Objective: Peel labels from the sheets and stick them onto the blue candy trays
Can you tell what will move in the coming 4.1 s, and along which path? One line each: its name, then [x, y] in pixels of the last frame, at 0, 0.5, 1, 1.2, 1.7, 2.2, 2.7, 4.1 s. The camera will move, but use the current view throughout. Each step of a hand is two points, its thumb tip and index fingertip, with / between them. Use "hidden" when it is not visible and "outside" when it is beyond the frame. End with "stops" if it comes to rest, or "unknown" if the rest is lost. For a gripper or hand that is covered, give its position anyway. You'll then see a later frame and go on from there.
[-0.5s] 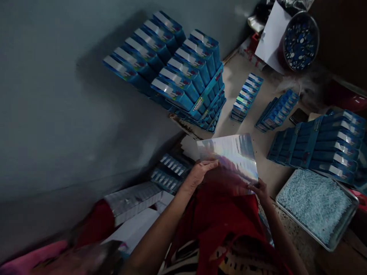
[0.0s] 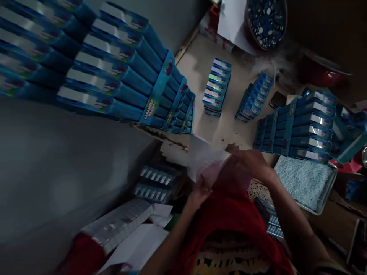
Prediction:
holographic label sheet: [217, 167] [218, 155] [217, 155] [217, 155] [221, 154] [219, 158] [219, 157] [212, 158]
right hand: [240, 162]/[232, 157] [208, 140]/[204, 138] [232, 141]/[238, 133] [232, 141]/[239, 135] [236, 138]/[236, 134] [237, 151]/[237, 148] [236, 148]/[237, 153] [219, 144]/[217, 140]

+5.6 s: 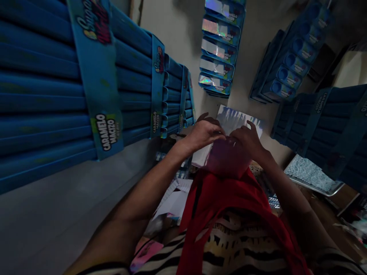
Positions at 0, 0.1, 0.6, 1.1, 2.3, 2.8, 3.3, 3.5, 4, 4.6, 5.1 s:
holographic label sheet: [227, 151] [226, 150] [228, 147] [228, 148] [233, 145] [233, 144] [237, 141] stops
holographic label strip: hidden hidden hidden hidden hidden hidden [248, 132] [286, 96] [318, 31] [315, 15] [318, 17]
holographic label strip: hidden hidden hidden hidden hidden hidden hidden hidden hidden [285, 65] [292, 56]
left hand: [225, 137]/[225, 136] [228, 134]/[227, 134] [227, 128]/[227, 128] [224, 125]/[226, 123] [219, 114]/[218, 119] [222, 114]/[217, 118] [231, 117]/[232, 118] [240, 72]/[264, 95] [301, 30]/[293, 32] [299, 13]/[297, 12] [291, 23]/[277, 6]
right hand: [231, 137]/[230, 141] [237, 135]/[234, 140] [239, 129]/[236, 131] [233, 128]/[231, 130] [226, 118]/[223, 113] [223, 131]/[220, 126] [256, 137]/[257, 140] [296, 95]/[292, 104] [319, 39]/[308, 53] [317, 28]/[311, 38] [322, 30]/[337, 36]

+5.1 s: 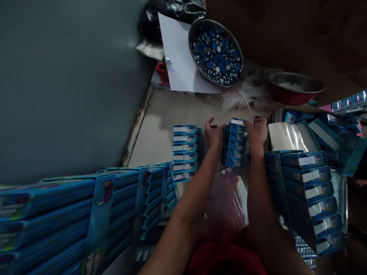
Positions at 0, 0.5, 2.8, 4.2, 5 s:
left hand: [226, 122]/[216, 116] [231, 129]/[227, 134] unknown
right hand: [245, 121]/[254, 120] [241, 119]/[250, 120] [214, 183]/[211, 178] [210, 200]/[205, 191] [210, 201]/[207, 188]

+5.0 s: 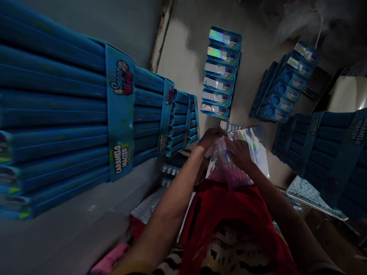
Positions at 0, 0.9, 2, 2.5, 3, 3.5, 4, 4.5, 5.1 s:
holographic label sheet: [237, 158] [236, 158] [236, 157] [240, 163] [246, 162] stops
holographic label strip: hidden hidden hidden [254, 141] [275, 100] [287, 78] [285, 81] [291, 78] [291, 78]
holographic label strip: hidden hidden hidden hidden hidden [287, 98] [284, 98] [294, 94] [285, 90]
left hand: [223, 136]/[225, 137] [224, 137]/[223, 140] [222, 135]/[223, 138] [240, 128]/[248, 135] [269, 94]/[267, 96] [282, 70]/[281, 74] [284, 73]/[278, 77] [285, 72]/[278, 85] [282, 79]/[278, 81]
right hand: [227, 150]/[226, 138] [227, 149]/[228, 142] [228, 149]/[228, 147] [264, 146]/[259, 141] [285, 102]/[284, 105] [297, 82]/[295, 83] [294, 84]/[301, 84] [317, 58]/[314, 73] [295, 89]/[315, 87]

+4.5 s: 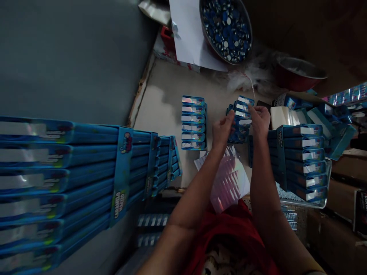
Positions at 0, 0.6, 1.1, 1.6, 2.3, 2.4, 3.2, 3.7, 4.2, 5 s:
holographic label sheet: [228, 182] [228, 182] [228, 182] [228, 182] [219, 177] [220, 177] [218, 179] [217, 180] [215, 180] [225, 176]
holographic label strip: [245, 122] [238, 121] stops
holographic label strip: hidden hidden hidden hidden hidden hidden hidden hidden [217, 170] [233, 147]
right hand: [248, 103]/[251, 109] [243, 120]/[255, 116] [242, 122]/[250, 118] [245, 121]/[252, 119] [225, 171]/[225, 162] [225, 170]/[225, 161] [217, 175]/[213, 172] [211, 165]/[208, 158] [220, 174]/[221, 170] [238, 147]/[240, 148]

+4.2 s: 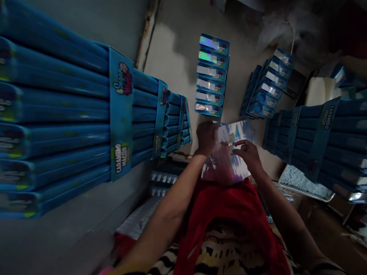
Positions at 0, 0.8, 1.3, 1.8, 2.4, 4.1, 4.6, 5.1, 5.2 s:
holographic label sheet: [227, 154] [240, 153] [240, 153] [240, 153] [240, 153] [240, 153] [230, 152] stops
blue candy tray: [272, 83] [272, 83] [272, 83] [272, 83] [272, 83] [222, 62] [199, 53] stops
holographic label strip: [282, 57] [282, 57] [282, 57] [282, 57] [282, 57] outside outside stops
holographic label strip: [277, 68] [277, 68] [277, 68] [277, 68] [277, 68] [222, 21] [196, 21] stops
holographic label strip: [273, 79] [273, 79] [273, 79] [273, 79] [273, 79] [218, 48] [193, 41] stops
holographic label strip: [269, 89] [269, 89] [269, 89] [269, 89] [269, 89] [215, 71] [190, 62] stops
holographic label strip: [231, 144] [257, 120] [261, 98] [263, 101] [266, 98] [214, 94] [188, 81] stops
holographic label strip: hidden hidden [264, 117] [271, 118] [261, 119] [211, 114] [184, 100] stops
left hand: [217, 130]/[219, 129] [252, 115]/[245, 117] [255, 93]/[250, 95] unknown
right hand: [233, 149]/[235, 145] [265, 121]/[264, 124] [270, 100]/[268, 102] [273, 97]/[283, 99] [269, 105]/[277, 105] [255, 81]/[250, 60] [246, 132]/[244, 131] [239, 143]/[238, 137] [236, 139]/[234, 132]

